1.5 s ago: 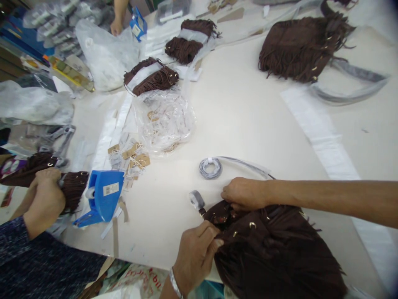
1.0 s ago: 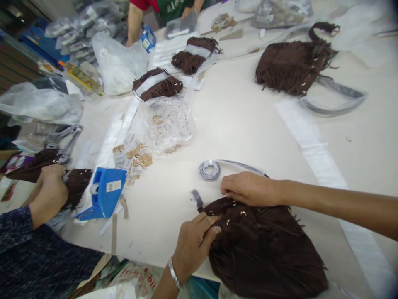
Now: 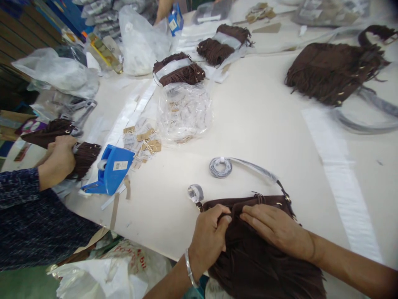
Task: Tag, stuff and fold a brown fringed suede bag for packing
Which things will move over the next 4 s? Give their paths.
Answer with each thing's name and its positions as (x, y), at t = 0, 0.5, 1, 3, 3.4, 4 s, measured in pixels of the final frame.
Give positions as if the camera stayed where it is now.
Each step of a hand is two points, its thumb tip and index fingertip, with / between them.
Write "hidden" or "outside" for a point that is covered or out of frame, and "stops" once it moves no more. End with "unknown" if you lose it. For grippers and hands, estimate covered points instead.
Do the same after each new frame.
left hand: (228, 216)/(233, 216) (233, 226)/(237, 227) (213, 214)/(218, 218) (215, 232)/(226, 212) (216, 230)/(218, 237) (218, 231)/(225, 231)
right hand: (257, 224)/(243, 218) (248, 224)/(242, 225) (257, 243)/(245, 242) unknown

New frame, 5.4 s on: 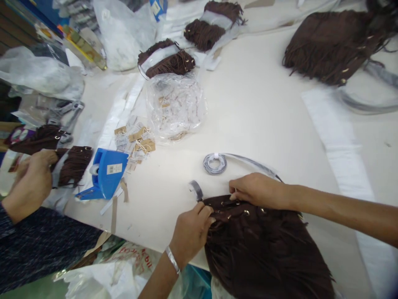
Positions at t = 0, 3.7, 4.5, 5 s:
brown fringed suede bag: (264, 248) hidden (283, 261) (284, 289)
small white wrapping sheet: hidden hidden (348, 284) (342, 297)
right hand: (237, 198)/(236, 198) outside outside/(353, 260) outside/(331, 271)

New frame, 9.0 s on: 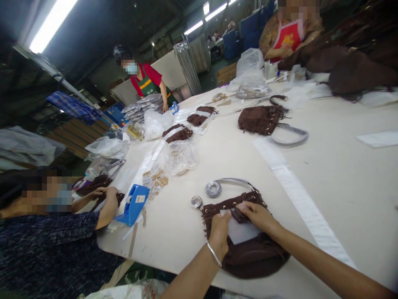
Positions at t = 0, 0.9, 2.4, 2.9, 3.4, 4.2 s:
brown fringed suede bag: (248, 239) (243, 240) (243, 242) (237, 221) (244, 239) (246, 241)
small white wrapping sheet: (240, 230) (239, 227) (232, 228) (232, 213) stops
left hand: (234, 210)/(236, 212) (235, 213)/(234, 213) (228, 214)/(229, 216) (227, 217)/(226, 211) (235, 229)/(229, 211) (233, 230)/(226, 210)
right hand: (240, 208)/(237, 209) (242, 217)/(243, 217) (229, 217)/(237, 219) (231, 214)/(237, 220) (234, 218)/(236, 220) (232, 214)/(237, 218)

